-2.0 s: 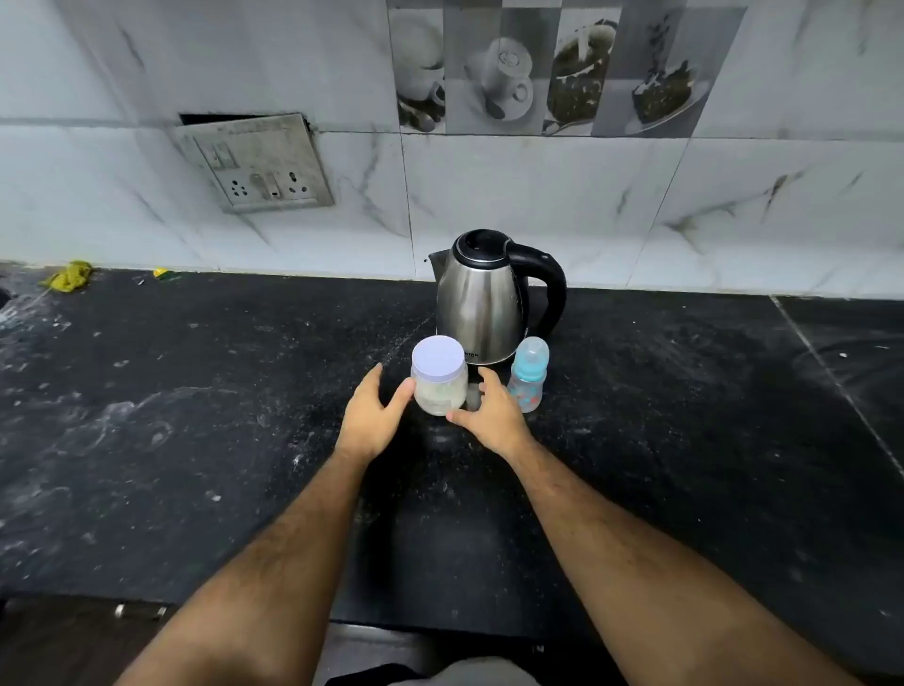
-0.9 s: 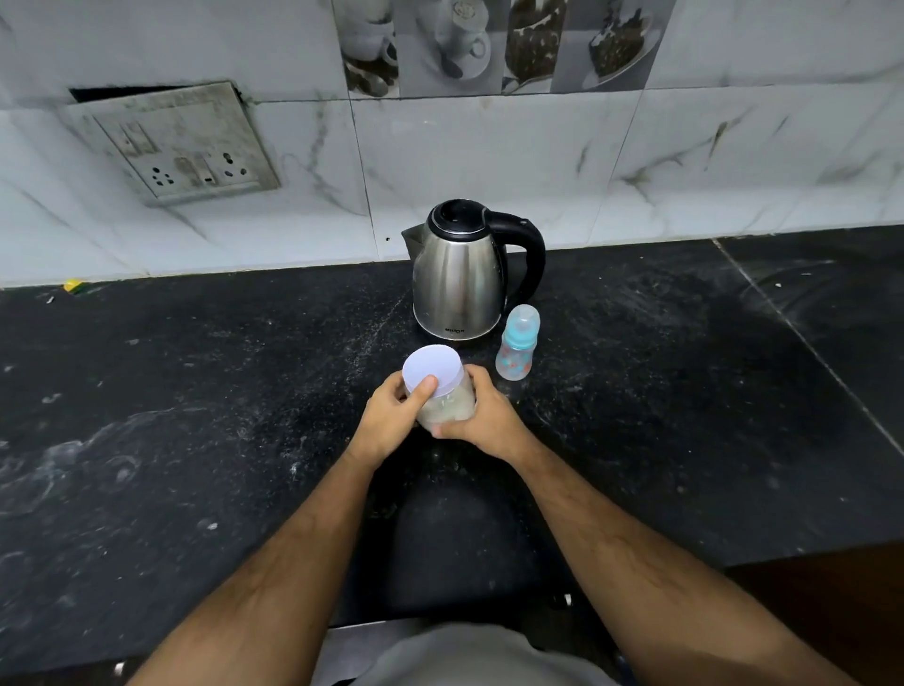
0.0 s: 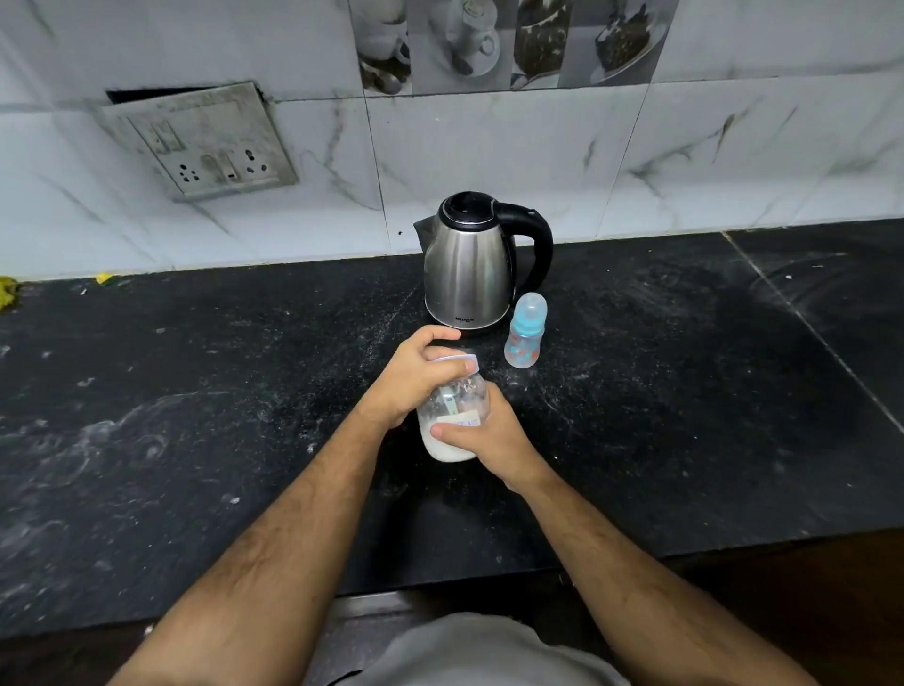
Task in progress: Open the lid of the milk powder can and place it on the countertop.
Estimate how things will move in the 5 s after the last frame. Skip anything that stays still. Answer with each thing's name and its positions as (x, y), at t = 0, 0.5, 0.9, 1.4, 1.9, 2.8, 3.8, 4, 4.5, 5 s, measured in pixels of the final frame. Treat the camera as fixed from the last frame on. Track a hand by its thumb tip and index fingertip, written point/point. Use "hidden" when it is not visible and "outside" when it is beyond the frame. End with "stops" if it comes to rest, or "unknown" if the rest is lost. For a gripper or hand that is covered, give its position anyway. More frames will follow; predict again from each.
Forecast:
clear milk powder jar: (452, 414) (452, 405) (458, 409) (451, 415) (445, 421) (437, 407) (424, 395) (411, 392) (372, 383) (380, 382)
round lavender lid: (453, 362) (449, 352) (450, 366) (442, 373) (434, 377) (386, 360) (318, 404) stops
small mint measuring scoop: hidden hidden hidden hidden hidden (428, 385) (415, 374) (404, 376) (365, 369) (373, 367)
left hand: (474, 369)/(463, 341) (480, 355)/(449, 334) (431, 376)/(416, 344) (441, 389)/(417, 344) (457, 397)/(421, 341) (372, 338)/(395, 361) (298, 398)/(294, 404) (310, 386)/(308, 382) (347, 406)/(352, 384) (395, 427)/(397, 416)
right hand: (430, 433)/(455, 389) (424, 428)/(458, 375) (440, 434)/(470, 380) (433, 441)/(464, 382) (425, 450)/(459, 386) (424, 440)/(453, 381) (414, 430)/(440, 375) (405, 429)/(431, 373) (369, 419)/(391, 366) (430, 405)/(450, 370)

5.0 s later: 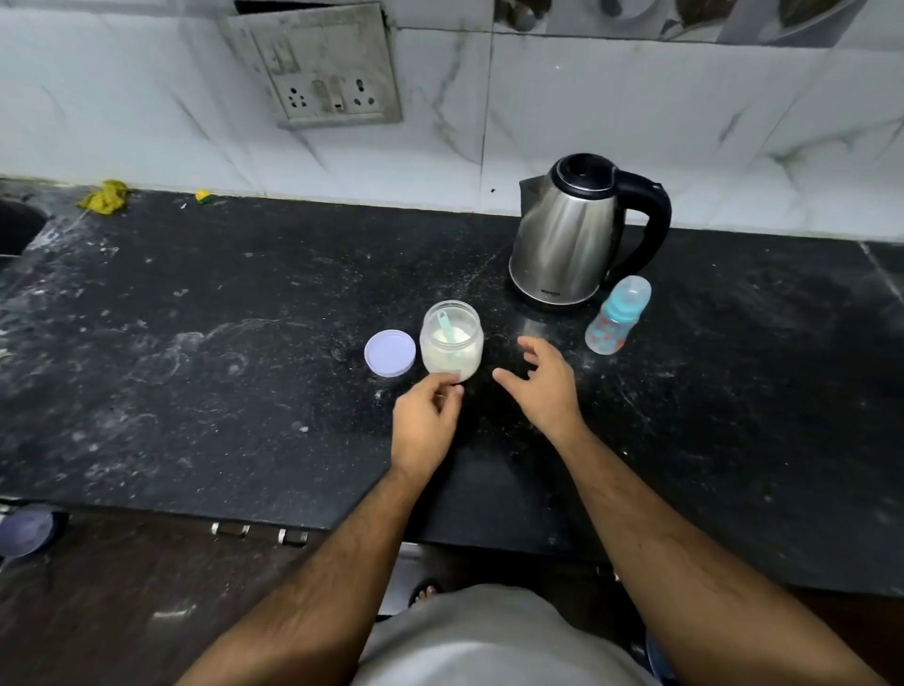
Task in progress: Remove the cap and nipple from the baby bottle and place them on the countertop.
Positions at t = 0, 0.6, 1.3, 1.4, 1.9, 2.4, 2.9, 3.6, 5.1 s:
clear patterned baby bottle: (609, 332) (602, 331) (612, 354) (623, 365) (621, 411) (617, 414) (676, 411) (688, 401) (644, 382)
clear dome bottle cap: (631, 293) (624, 289) (635, 308) (641, 312) (636, 344) (631, 346) (620, 326) (625, 337) (639, 336)
nipple with blue collar: (621, 308) (614, 306) (627, 325) (635, 330) (629, 366) (624, 372) (694, 366) (706, 359) (653, 332)
left hand: (457, 390)/(460, 380) (596, 331)/(573, 303) (623, 336)/(618, 311) (632, 341)/(623, 322) (625, 353)/(632, 335) (631, 350)/(626, 336) (625, 340)/(609, 312) (633, 358)/(610, 312) (674, 352)/(685, 354)
right hand: (494, 374)/(519, 342) (594, 345)/(627, 317) (605, 358)/(615, 333) (605, 368)/(618, 341) (607, 407)/(603, 383) (597, 410)/(610, 391) (657, 401)/(681, 386) (669, 394)/(694, 375) (625, 387)/(633, 386)

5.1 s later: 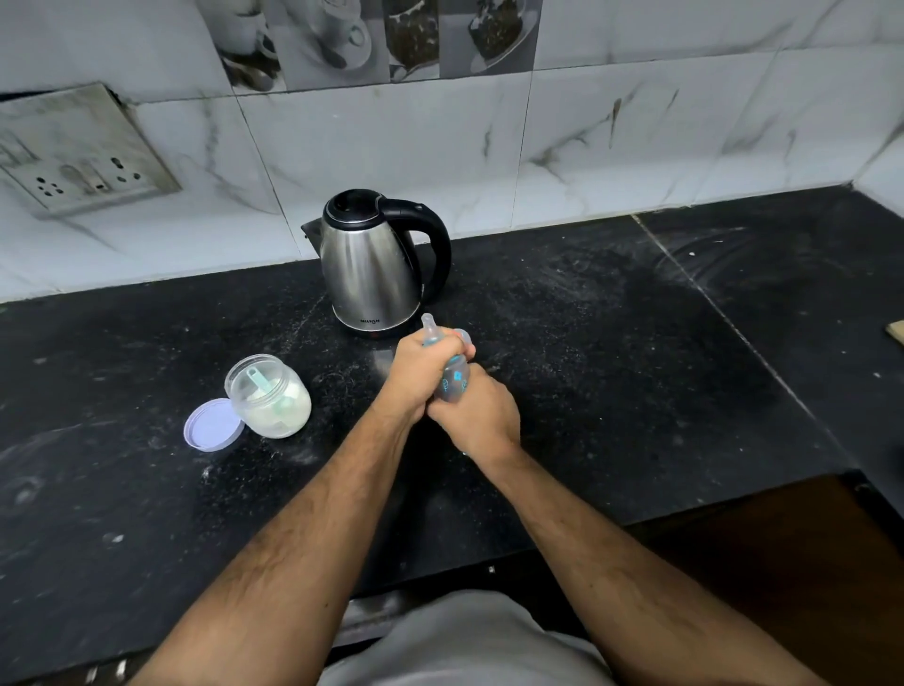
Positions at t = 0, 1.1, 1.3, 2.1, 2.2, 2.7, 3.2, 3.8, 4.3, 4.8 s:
clear patterned baby bottle: (452, 385) (461, 391) (459, 392) (447, 390) (442, 389) (462, 385) (476, 370) (461, 374) (373, 405) (364, 414)
nipple with blue collar: (435, 338) (447, 342) (444, 345) (431, 347) (427, 345) (409, 348) (422, 358) stops
left hand: (464, 351)/(472, 350) (453, 331)/(465, 338) (452, 347)/(456, 352) (442, 357)/(445, 352) (439, 355)/(440, 352) (422, 360)/(414, 347) (433, 376)/(423, 351) (410, 378)/(400, 352) (356, 429)/(364, 406) (344, 440)/(343, 418)
right hand: (435, 394)/(446, 391) (437, 403)/(444, 393) (438, 406)/(451, 399) (419, 405)/(438, 381) (416, 398)/(439, 374) (445, 397)/(470, 376) (462, 389)/(483, 363) (451, 392)/(467, 366) (373, 427)/(379, 395) (369, 437)/(387, 387)

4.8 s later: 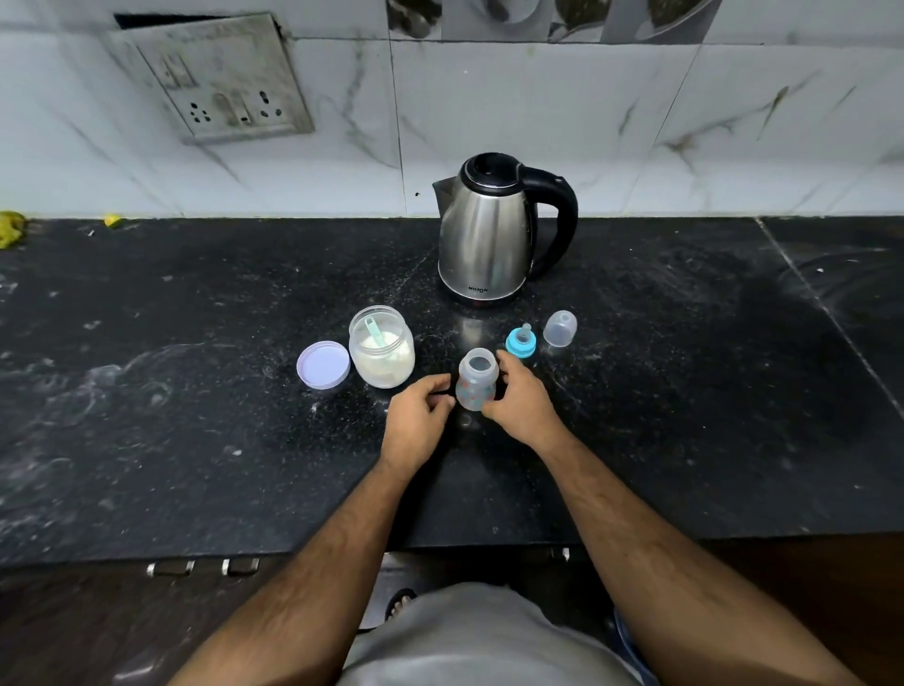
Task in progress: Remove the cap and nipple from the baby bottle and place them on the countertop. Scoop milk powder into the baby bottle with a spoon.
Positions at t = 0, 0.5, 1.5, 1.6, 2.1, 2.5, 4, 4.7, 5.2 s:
clear milk powder jar: (381, 348) (381, 346) (405, 359) (406, 359) stops
small mint measuring scoop: (376, 331) (375, 332) (404, 347) (406, 349) (400, 342) (405, 345) (419, 344) (423, 342) (445, 326)
left hand: (448, 402)/(448, 380) (407, 365)/(334, 336) (422, 382)/(396, 330) (421, 383)/(398, 330) (423, 384)/(396, 325) (430, 378)/(397, 323) (426, 377)/(393, 327) (428, 376)/(395, 328) (431, 377)/(400, 329)
right hand: (474, 403)/(493, 358) (459, 321)/(469, 333) (389, 330)/(394, 313) (395, 326)/(397, 313) (413, 324)/(412, 326) (425, 327)/(418, 323) (443, 345)/(444, 347) (444, 344)/(446, 345) (472, 334)/(472, 333)

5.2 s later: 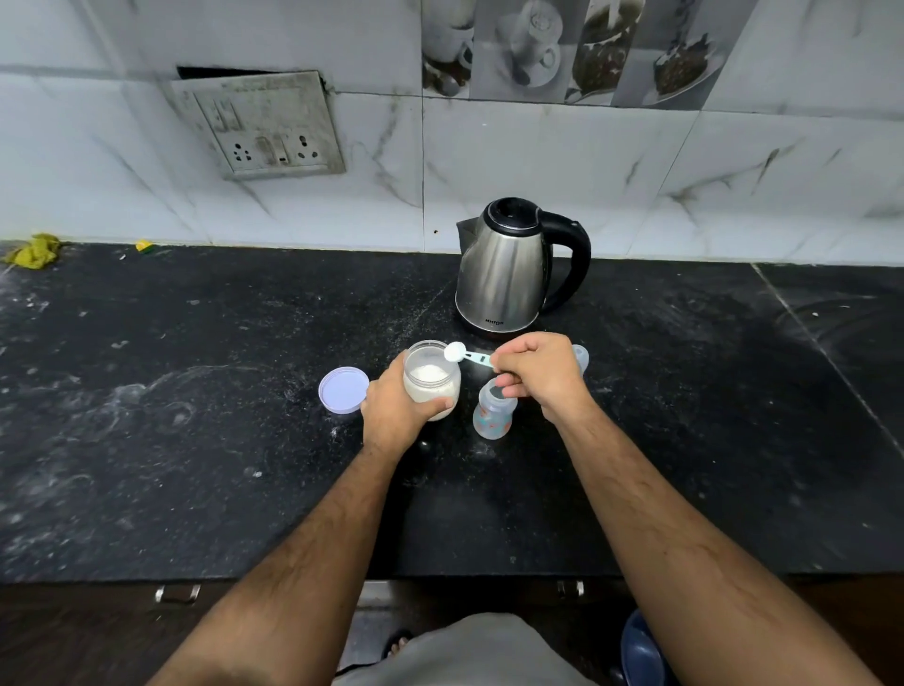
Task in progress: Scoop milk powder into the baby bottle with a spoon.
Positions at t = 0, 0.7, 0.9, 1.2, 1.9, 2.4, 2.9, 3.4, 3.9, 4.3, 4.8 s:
small mint measuring scoop: (469, 355) (519, 386) (519, 390) (518, 391) (515, 394) (521, 387) (507, 366) (433, 373) (438, 372) stops
left hand: (455, 404)/(425, 357) (485, 436)/(468, 403) (508, 429)/(483, 384) (509, 421)/(489, 381) (509, 421)/(493, 387) (511, 420)/(484, 381) (454, 405)/(450, 399) (426, 404)/(394, 379) (431, 403)/(404, 369) (427, 404)/(405, 373) (415, 397)/(395, 379)
right hand: (495, 363)/(496, 363) (552, 397)/(547, 392) (553, 399)/(545, 395) (545, 401)/(540, 391) (540, 413)/(536, 412) (547, 404)/(542, 402) (533, 382)/(532, 377) (462, 350)/(450, 360) (440, 355)/(427, 358) (476, 355)/(466, 362) (480, 349)/(465, 351)

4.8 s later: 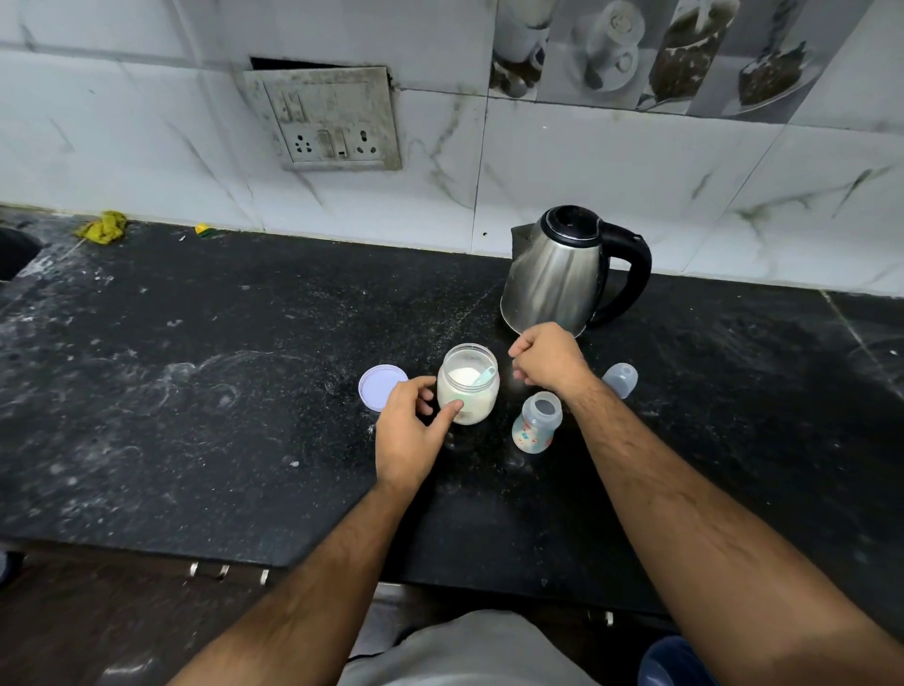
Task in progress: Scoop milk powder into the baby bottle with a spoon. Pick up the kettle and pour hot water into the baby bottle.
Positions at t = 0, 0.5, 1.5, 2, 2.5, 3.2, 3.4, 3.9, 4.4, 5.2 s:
clear patterned baby bottle: (537, 423) (537, 423) (538, 416) (539, 416) (535, 417) (538, 413) (537, 412) (543, 430) (546, 420) (552, 412)
steel kettle with black handle: (557, 274) (557, 274) (557, 274) (558, 279) (564, 273) (675, 276) (696, 333) (664, 435) (676, 437) (701, 444)
left hand: (457, 403)/(438, 383) (565, 448)/(509, 388) (563, 434)/(546, 401) (563, 435)/(547, 402) (558, 438)/(543, 408) (563, 437)/(542, 402) (560, 438)/(541, 405) (565, 456)/(548, 414) (560, 448)/(548, 407) (561, 439)/(556, 398)
right hand: (526, 360)/(512, 361) (608, 330)/(603, 326) (616, 281)/(619, 267) (613, 292)/(617, 289) (616, 282)/(622, 278) (764, 291)/(784, 298) (796, 358)/(815, 369) (759, 461)/(760, 458) (766, 443)/(792, 450) (781, 423)/(804, 433)

